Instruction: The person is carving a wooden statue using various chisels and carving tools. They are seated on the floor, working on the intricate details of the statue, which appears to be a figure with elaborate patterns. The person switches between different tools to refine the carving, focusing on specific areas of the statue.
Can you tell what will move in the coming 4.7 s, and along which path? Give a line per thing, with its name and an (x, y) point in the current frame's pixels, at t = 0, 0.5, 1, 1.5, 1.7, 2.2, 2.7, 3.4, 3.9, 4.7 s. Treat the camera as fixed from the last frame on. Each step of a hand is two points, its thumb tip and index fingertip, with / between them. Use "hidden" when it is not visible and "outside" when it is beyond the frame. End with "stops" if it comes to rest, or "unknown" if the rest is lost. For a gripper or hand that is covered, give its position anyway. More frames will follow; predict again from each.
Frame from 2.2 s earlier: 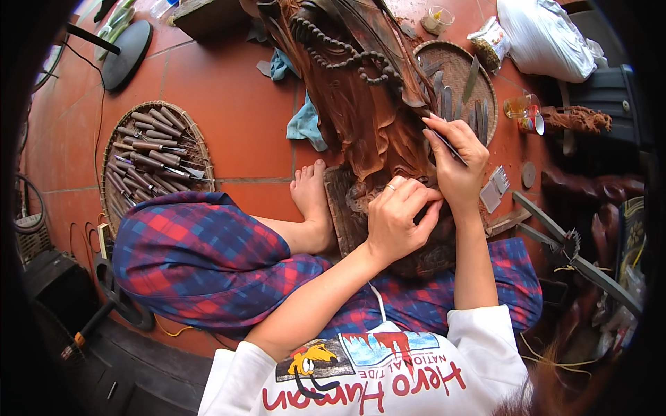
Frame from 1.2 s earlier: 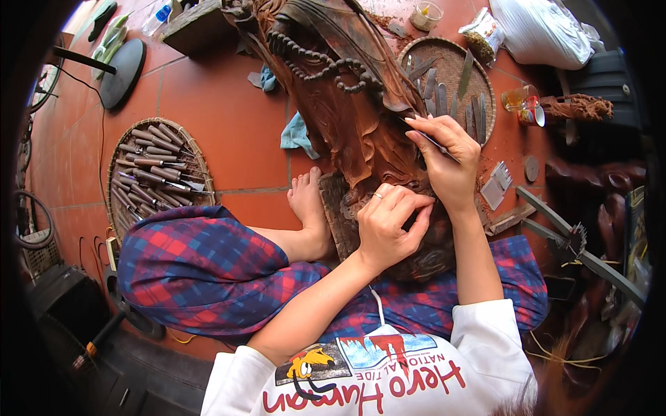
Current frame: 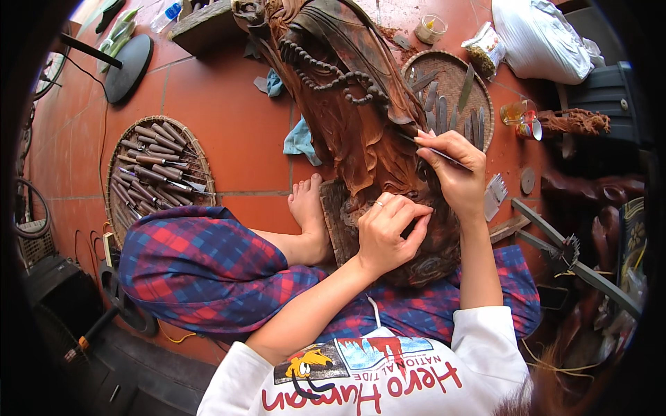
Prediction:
flat steel scraper blade: (437, 153) (432, 161) (436, 160) (431, 162) (429, 162) (433, 157) (429, 155) (464, 159) (497, 151) (484, 146)
left hand: (423, 215)/(425, 212) (424, 215)/(425, 211) (425, 217)/(426, 213) (425, 216)/(426, 212) (423, 217)/(424, 213) (426, 216)/(426, 211) (427, 217)/(426, 212) (420, 217)/(424, 212) (412, 228)/(418, 222) (398, 198)/(388, 163)
right hand: (419, 153)/(419, 140) (415, 152)/(416, 137) (417, 154)/(416, 138) (413, 157)/(413, 141) (412, 154)/(412, 138) (415, 149)/(415, 136) (413, 149)/(415, 137) (446, 158)/(447, 147) (499, 151)/(489, 150) (487, 141)/(478, 122)

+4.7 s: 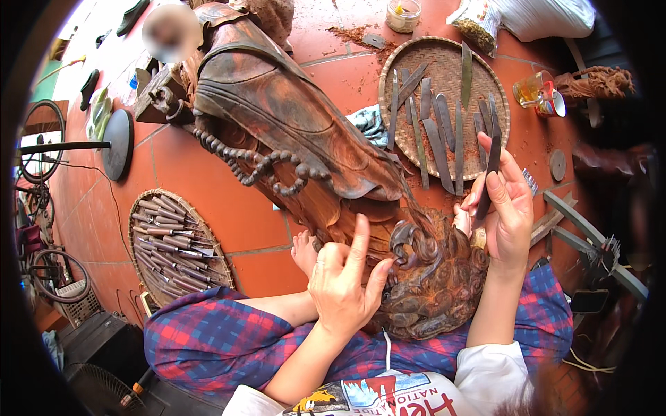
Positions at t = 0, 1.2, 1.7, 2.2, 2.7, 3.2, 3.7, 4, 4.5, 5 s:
flat steel scraper blade: (490, 175) (562, 240) (498, 288) (389, 272) (374, 261) (382, 268) (379, 269) (391, 266) (384, 255) (380, 256)
right hand: (493, 171)/(480, 137) (583, 242)/(576, 198) (510, 277)/(497, 254) (368, 272)/(385, 271) (354, 258)/(368, 265) (356, 261)/(367, 267) (358, 264)/(369, 273) (364, 261)/(377, 269) (361, 257)/(377, 264) (357, 257)/(371, 263)

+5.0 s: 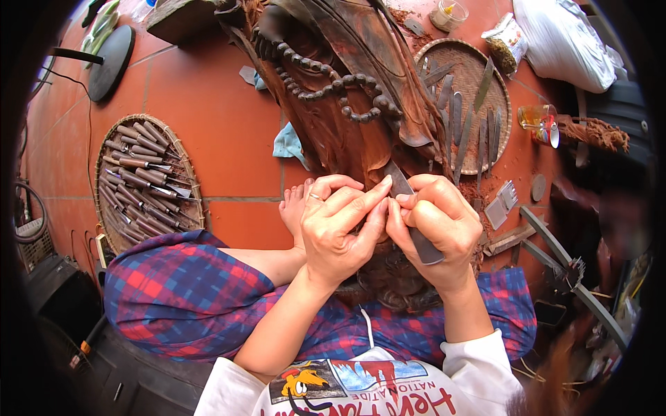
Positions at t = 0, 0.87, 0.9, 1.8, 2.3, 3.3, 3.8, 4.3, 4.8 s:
flat steel scraper blade: (412, 213) (436, 189) (435, 187) (419, 215) (424, 203) (433, 210) (422, 212) (419, 219) (414, 219)
left hand: (379, 206)/(390, 181) (386, 208)/(406, 181) (388, 208)/(408, 179) (385, 209)/(402, 183) (384, 204)/(402, 174) (389, 209)/(406, 178) (381, 209)/(396, 176) (385, 206)/(398, 184) (386, 207)/(398, 178)
right hand: (391, 210)/(409, 217) (422, 186)/(417, 172) (422, 182)/(418, 169) (401, 211)/(422, 206) (403, 195)/(422, 200) (410, 198)/(422, 197) (400, 192)/(413, 197) (400, 207)/(415, 210) (394, 207)/(407, 211)

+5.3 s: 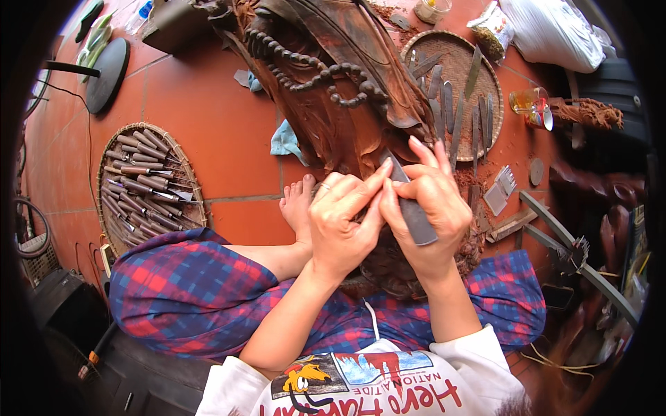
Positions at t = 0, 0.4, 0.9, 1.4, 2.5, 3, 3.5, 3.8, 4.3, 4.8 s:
flat steel scraper blade: (409, 200) (496, 230) (532, 206) (401, 237) (411, 197) (420, 199) (417, 197) (437, 235) (435, 253) (421, 266)
left hand: (383, 193)/(390, 163) (402, 218)/(413, 200) (390, 200)/(398, 189) (382, 202)/(392, 189) (384, 185)/(392, 164) (393, 192)/(399, 173) (396, 192)/(400, 174) (410, 226)/(419, 202) (409, 239)/(425, 220) (422, 288)/(402, 293)
right hand: (390, 187)/(402, 192) (472, 227)/(490, 225) (520, 202)/(526, 195) (403, 244)/(405, 224) (413, 205)/(410, 186) (421, 211)/(413, 190) (419, 212)/(409, 188) (416, 251)/(425, 224) (412, 265)/(426, 244) (435, 264)/(444, 239)

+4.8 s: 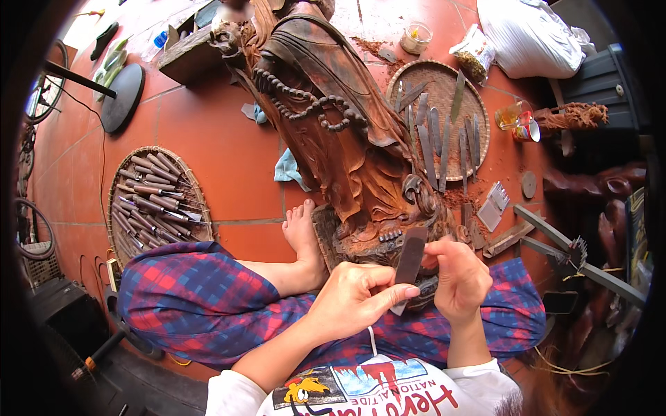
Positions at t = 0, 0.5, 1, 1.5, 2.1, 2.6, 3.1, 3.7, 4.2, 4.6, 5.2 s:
flat steel scraper blade: (408, 268) (422, 308) (408, 248) (396, 222) (397, 215) (397, 226) (396, 227) (380, 213) (378, 205) (384, 195) (385, 198)
left hand: (411, 290)/(393, 297) (398, 306)/(388, 298) (388, 248)/(414, 245) (380, 215)/(409, 210) (380, 209)/(409, 204) (378, 216)/(406, 214) (379, 219)/(406, 217) (391, 245)/(375, 232) (391, 230)/(373, 210) (389, 211)/(369, 199) (373, 217)/(370, 200)
right hand: (420, 265)/(425, 240) (396, 324)/(401, 297) (401, 254)/(406, 230) (392, 224)/(392, 195) (392, 222)/(394, 192) (393, 224)/(391, 201) (392, 227)/(390, 204) (348, 320)/(340, 286) (360, 289)/(362, 275) (339, 278)/(362, 257) (345, 268)/(359, 257)

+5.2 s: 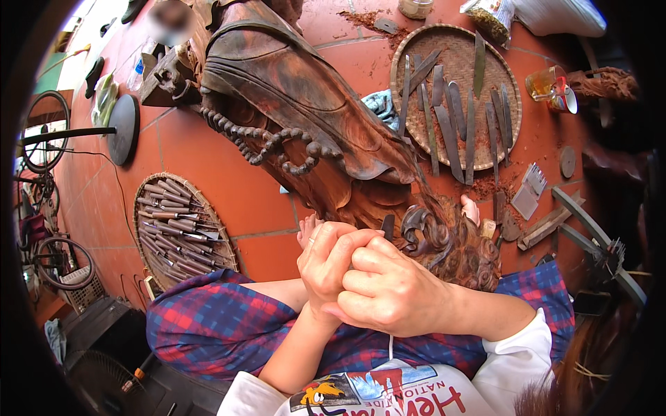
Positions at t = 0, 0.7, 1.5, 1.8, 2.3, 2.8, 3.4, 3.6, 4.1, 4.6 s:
flat steel scraper blade: (387, 229) (386, 234) (387, 229) (388, 237) (380, 233) (369, 230) (358, 237) (354, 263) (489, 141) (472, 150)
left hand: (375, 249)/(370, 231) (375, 241)/(376, 234) (377, 245)/(371, 227) (378, 258)/(370, 234) (369, 248)/(365, 234) (356, 253)/(351, 234) (359, 249)/(347, 225) (372, 273)/(360, 238) (394, 272)/(394, 245) (422, 279)/(429, 260)
right hand: (339, 314)/(355, 301) (351, 318)/(360, 307) (354, 317)/(359, 306) (353, 319)/(354, 307) (326, 308)/(343, 301) (311, 302)/(331, 294) (296, 301)/(308, 288) (289, 344)/(264, 316) (489, 127)/(493, 116) (509, 127)/(511, 127)

